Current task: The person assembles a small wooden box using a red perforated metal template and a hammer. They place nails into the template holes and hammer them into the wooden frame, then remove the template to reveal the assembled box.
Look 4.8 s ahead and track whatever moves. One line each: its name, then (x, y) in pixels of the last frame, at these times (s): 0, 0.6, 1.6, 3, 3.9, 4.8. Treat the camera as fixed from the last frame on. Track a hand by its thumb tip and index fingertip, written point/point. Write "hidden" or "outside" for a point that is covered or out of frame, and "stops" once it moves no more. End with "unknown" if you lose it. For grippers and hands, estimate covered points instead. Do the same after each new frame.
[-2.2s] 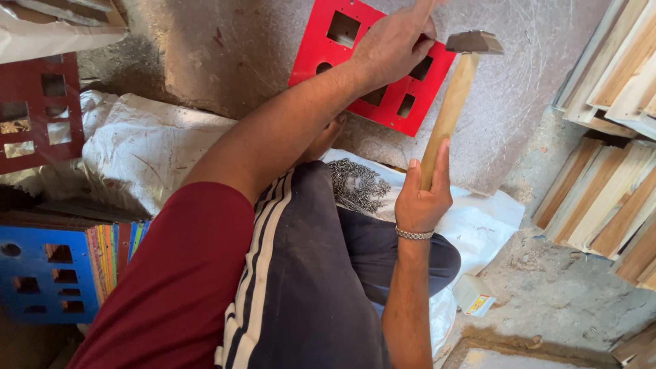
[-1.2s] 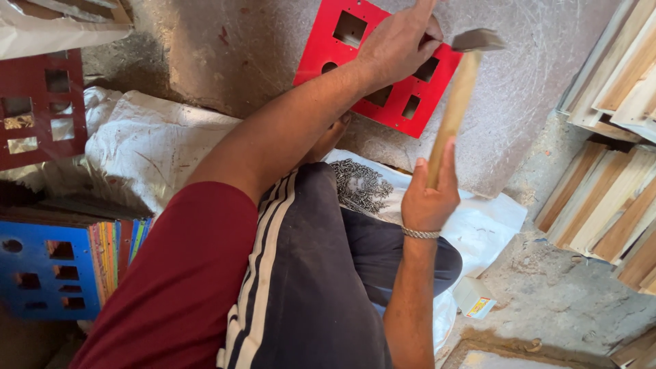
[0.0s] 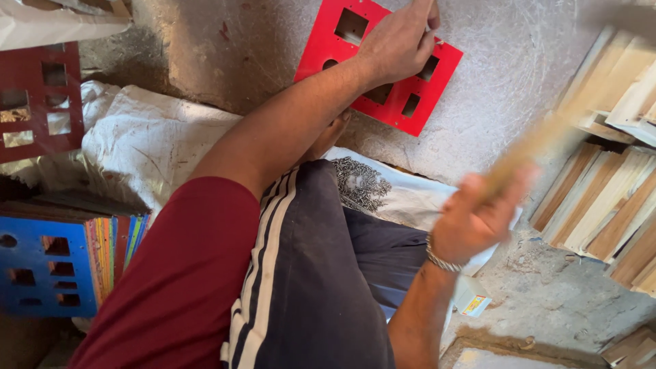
wooden-handled hammer: (559, 118) (579, 209) (444, 174) (451, 165) (458, 154) (393, 46)
left hand: (429, 34)/(432, 14) (424, 31)/outside (376, 202)/(378, 196) (367, 11)/(370, 2) (367, 6)/(368, 0) outside
right hand: (476, 182)/(530, 168) (459, 180)/(509, 171) (416, 205)/(437, 188) (421, 198)/(438, 178) (413, 191)/(451, 176) (381, 117)/(405, 82)

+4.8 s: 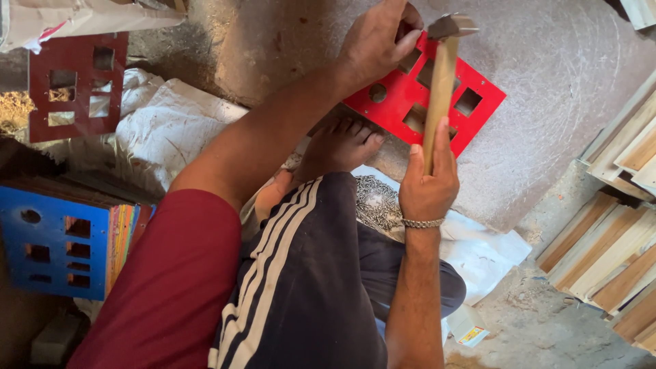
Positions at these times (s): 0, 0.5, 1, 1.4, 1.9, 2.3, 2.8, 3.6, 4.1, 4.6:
wooden-handled hammer: (443, 82) (451, 89) (434, 77) (437, 71) (457, 191) (468, 222) (588, 354) (478, 208) (455, 210) (449, 205)
wooden box with red perforated panel: (422, 90) (423, 88) (415, 83) (421, 83) (417, 102) (433, 125) (498, 90) (442, 73) (437, 77) (506, 110)
left hand: (419, 31)/(415, 16) (413, 28)/(412, 2) (394, 26)/outside (395, 25)/outside (417, 71)/(423, 34) (393, 106)/(437, 63) (439, 111)/(449, 43) (394, 78)/(383, 6) (375, 112)/(401, 113) (429, 182)/(469, 134)
right hand: (417, 147)/(448, 118) (424, 153)/(458, 124) (410, 137)/(434, 106) (404, 138)/(433, 111) (411, 228)/(447, 213) (413, 256)/(456, 247) (534, 270)/(585, 259) (424, 238)/(466, 227) (417, 233)/(450, 223) (411, 229)/(443, 219)

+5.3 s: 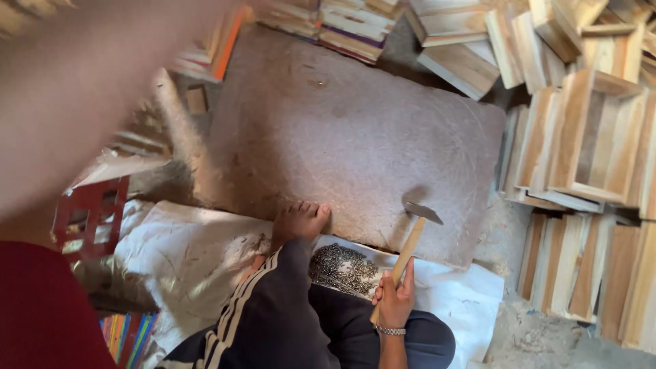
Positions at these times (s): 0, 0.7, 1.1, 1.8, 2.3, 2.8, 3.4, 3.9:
wooden-handled hammer: (409, 245) (403, 248) (392, 261) (407, 247) (410, 246) (531, 259) (412, 268) (436, 230)
open wooden box frame: (599, 138) (599, 138) (617, 172) (332, 176) (337, 167) (348, 178) (346, 188) (398, 167)
left hand: (385, 87)/(410, 30) (361, 197)/(379, 158) (560, 193)/(586, 169) (368, 217)/(367, 208) (346, 153)/(346, 135) (346, 175)/(351, 163) (336, 194)/(345, 152) (350, 168)/(350, 152)
right hand: (386, 275)/(411, 260) (387, 275)/(405, 257) (383, 270)/(401, 252) (391, 270)/(407, 254) (395, 272)/(397, 259) (449, 311)/(479, 295) (384, 307)/(413, 287) (397, 304)/(421, 285)

